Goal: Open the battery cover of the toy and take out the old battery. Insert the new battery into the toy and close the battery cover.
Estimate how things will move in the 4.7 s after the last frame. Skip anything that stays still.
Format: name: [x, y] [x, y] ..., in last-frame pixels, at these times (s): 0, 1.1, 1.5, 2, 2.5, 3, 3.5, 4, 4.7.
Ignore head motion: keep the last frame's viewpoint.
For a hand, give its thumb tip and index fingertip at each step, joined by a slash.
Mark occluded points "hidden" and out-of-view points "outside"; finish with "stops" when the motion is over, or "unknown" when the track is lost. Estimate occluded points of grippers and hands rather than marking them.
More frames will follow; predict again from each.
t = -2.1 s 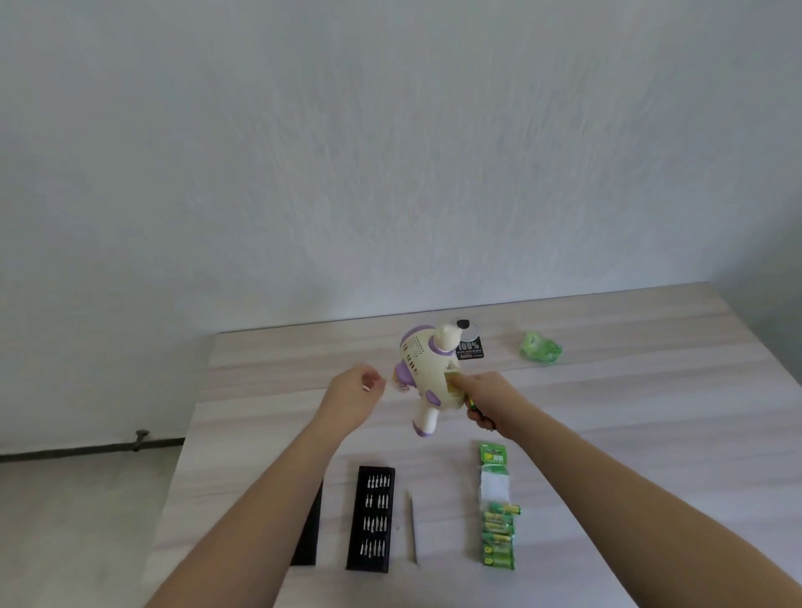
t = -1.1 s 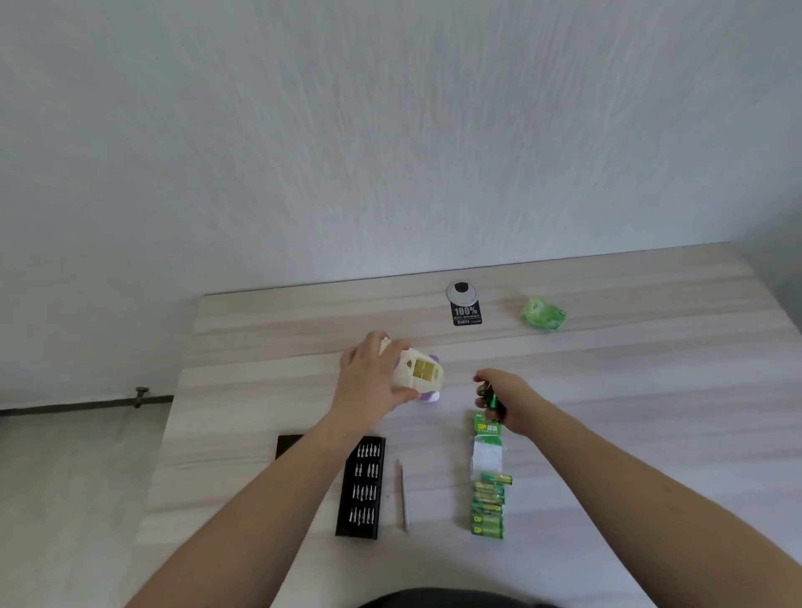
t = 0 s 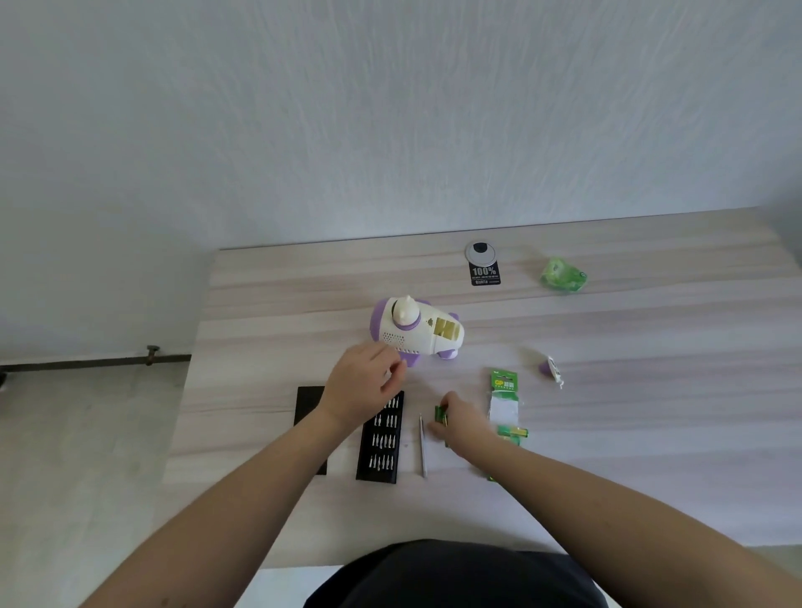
green and yellow AA battery: [513, 431] [513, 431] [513, 431] [513, 431] [513, 431] [510, 430] [539, 408] hidden hidden
left hand: [398, 360]/[390, 370] [444, 433]/[440, 399] [437, 438]/[440, 402] [439, 434]/[444, 401] [472, 427]/[473, 405] [480, 419]/[484, 403] [499, 420]/[500, 402] [495, 420]/[498, 405] [493, 378]/[483, 388]
right hand: [430, 420]/[443, 410] [446, 430]/[466, 415] [462, 412]/[465, 397] [469, 394]/[460, 378] [543, 405]/[534, 404] [518, 433]/[521, 427] [545, 415]/[552, 413] [565, 424]/[547, 428] [514, 431]/[517, 425]

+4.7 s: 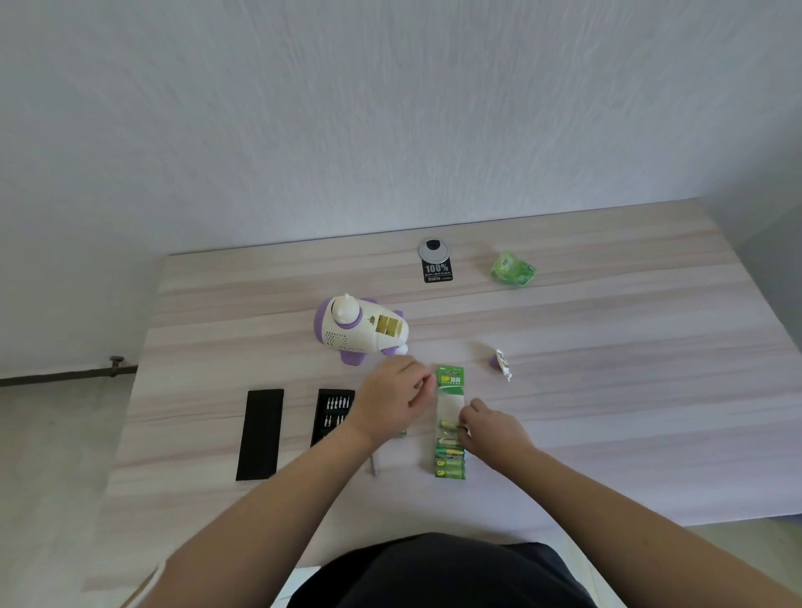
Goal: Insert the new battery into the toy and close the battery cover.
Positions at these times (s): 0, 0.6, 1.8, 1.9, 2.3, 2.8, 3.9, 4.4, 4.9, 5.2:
white and purple toy airplane: [360, 326] [372, 326] [373, 338] stops
green and yellow AA battery: hidden hidden hidden hidden hidden [319, 359] [341, 337] [348, 345] [345, 352] [358, 360]
green and yellow AA battery: [452, 430] [474, 422] [389, 345] [385, 348] [367, 338] [291, 328] [291, 335] [295, 333] [297, 332] [303, 334]
left hand: [430, 373]/[422, 384] [357, 303]/[316, 288] [367, 327]/[367, 293] [366, 326]/[368, 292] [328, 297]/[321, 273] [303, 339]/[304, 319] [306, 341]/[304, 323] [311, 343]/[308, 324] [312, 341]/[308, 326] [318, 344]/[316, 327]
right hand: [462, 425]/[468, 419] [481, 425]/[491, 420] [387, 357]/[389, 366] [382, 359]/[385, 368] [368, 349]/[372, 353] [310, 343]/[308, 340] [347, 346]/[339, 322] [376, 322]/[350, 324] [362, 369]/[342, 333] [351, 357]/[344, 348]

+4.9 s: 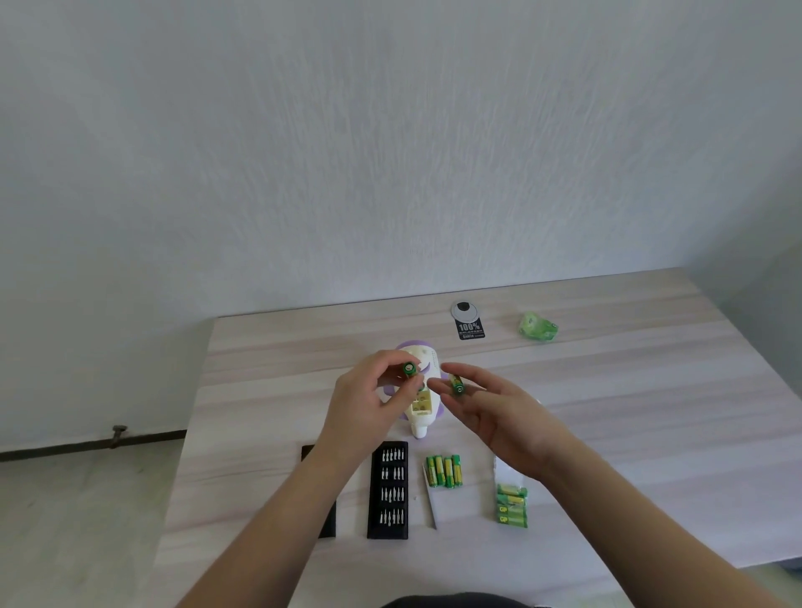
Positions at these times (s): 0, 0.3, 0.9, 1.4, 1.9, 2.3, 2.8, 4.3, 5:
green and yellow AA battery: [457, 385] [463, 394] [461, 395] [432, 387] [429, 390] [427, 396] [426, 397] [418, 397] [418, 397]
green and yellow AA battery: [410, 370] [409, 374] [410, 381] [411, 386] [416, 390] [415, 395] stops
left hand: [416, 379]/[414, 366] [417, 383]/[414, 368] [416, 388]/[418, 371] [412, 393]/[416, 374] [416, 395]/[420, 377] [415, 403]/[417, 386] [415, 408]/[414, 386] [512, 513]/[506, 467] [512, 517]/[507, 459]
right hand: [459, 404]/[439, 372] [445, 395]/[437, 387] [447, 399]/[440, 385] [430, 390]/[427, 376] [429, 400]/[429, 376] [433, 405]/[432, 392] [433, 407]/[427, 388] [526, 492]/[524, 480] [518, 488]/[517, 463]

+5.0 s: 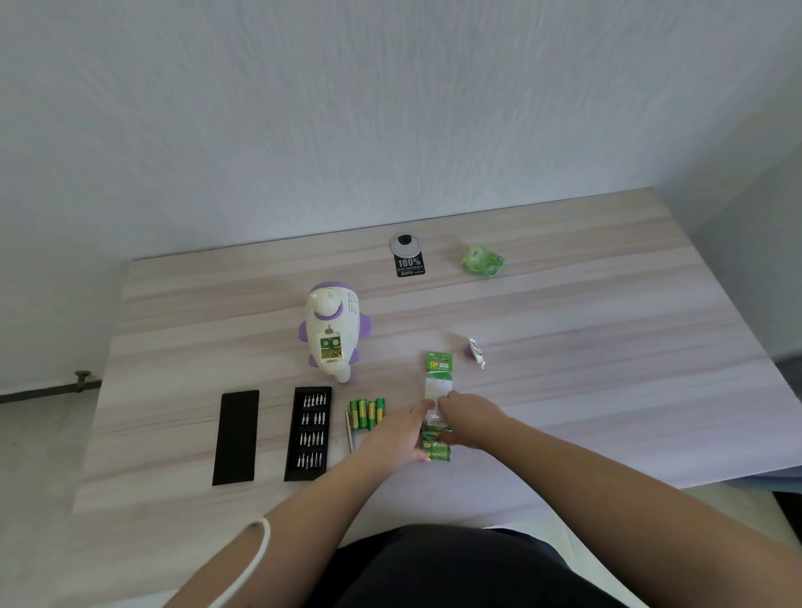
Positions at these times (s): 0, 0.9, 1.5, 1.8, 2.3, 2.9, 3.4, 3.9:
green and yellow AA battery: [436, 429] [438, 419] [438, 416] [438, 411] [450, 409] [445, 375] [343, 324] [288, 339]
green and yellow AA battery: [435, 436] [434, 425] [433, 422] [433, 416] [447, 416] [436, 380] [322, 328] [258, 345]
left hand: [430, 457]/[432, 401] [430, 458]/[430, 400] [430, 458]/[431, 402] [430, 459]/[432, 395] [431, 457]/[432, 391] [422, 395]/[419, 380] [325, 343]/[318, 309] [264, 351]/[250, 323]
right hand: [441, 429]/[444, 404] [442, 431]/[446, 417] [440, 426]/[448, 418] [438, 419]/[449, 408] [449, 417]/[461, 416] [447, 389]/[440, 386] [336, 346]/[334, 334] [268, 354]/[271, 335]

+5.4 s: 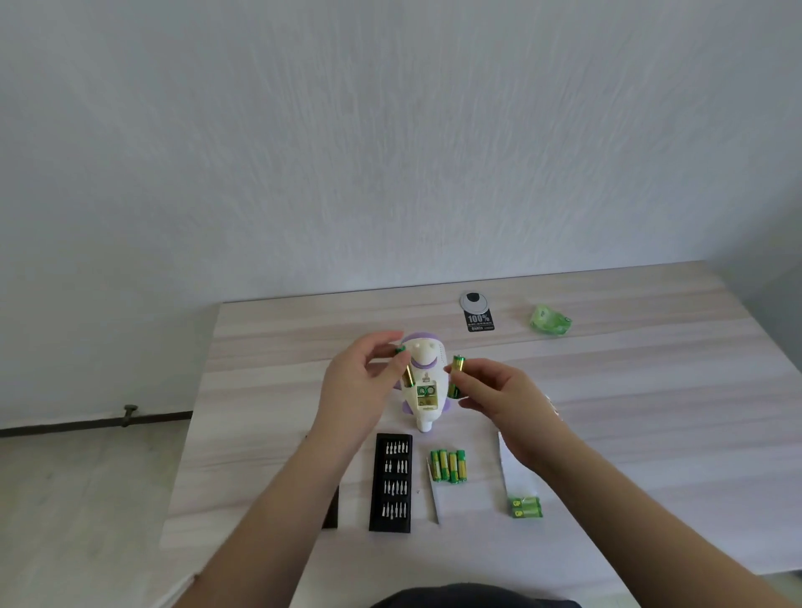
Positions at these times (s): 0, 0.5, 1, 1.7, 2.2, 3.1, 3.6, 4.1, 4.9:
green and yellow AA battery: [456, 376] [445, 389] [434, 394] [445, 389] stops
green and yellow AA battery: [406, 367] [413, 388] [420, 395] [439, 390] stops
white and purple battery cover: [550, 408] [550, 408] [550, 408] [550, 408] [550, 408] [549, 407] [548, 406] [539, 394] [474, 375]
left hand: [405, 353]/[405, 334] [418, 400]/[417, 384] [425, 409]/[424, 395] [425, 404]/[417, 374] [427, 407]/[400, 348] [429, 414]/[421, 349] [433, 412]/[424, 348] [437, 409]/[422, 344] [414, 396]/[430, 352]
right hand: [454, 375]/[443, 370] [440, 396]/[445, 387] [437, 403]/[433, 391] [443, 394]/[445, 373] [438, 388]/[446, 359] [513, 393]/[507, 377] [554, 412]/[545, 390] [530, 400]/[525, 375] [482, 371]/[475, 367]

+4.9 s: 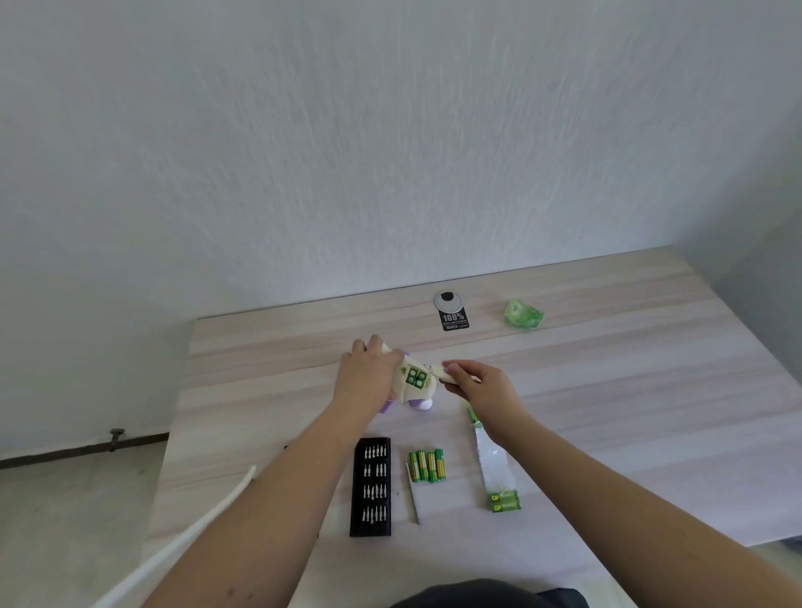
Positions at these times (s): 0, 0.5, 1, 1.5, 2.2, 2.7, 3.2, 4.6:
white and purple battery cover: [442, 374] [429, 356] [420, 362] stops
left hand: [386, 399]/[400, 354] [400, 392]/[400, 355] [403, 390]/[413, 345] [427, 374]/[420, 352] [419, 369]/[421, 351] [419, 369]/[420, 351] [420, 368]/[418, 352] [417, 377]/[416, 347]
right hand: [450, 369]/[443, 366] [440, 356]/[436, 355] [426, 363]/[426, 362] stops

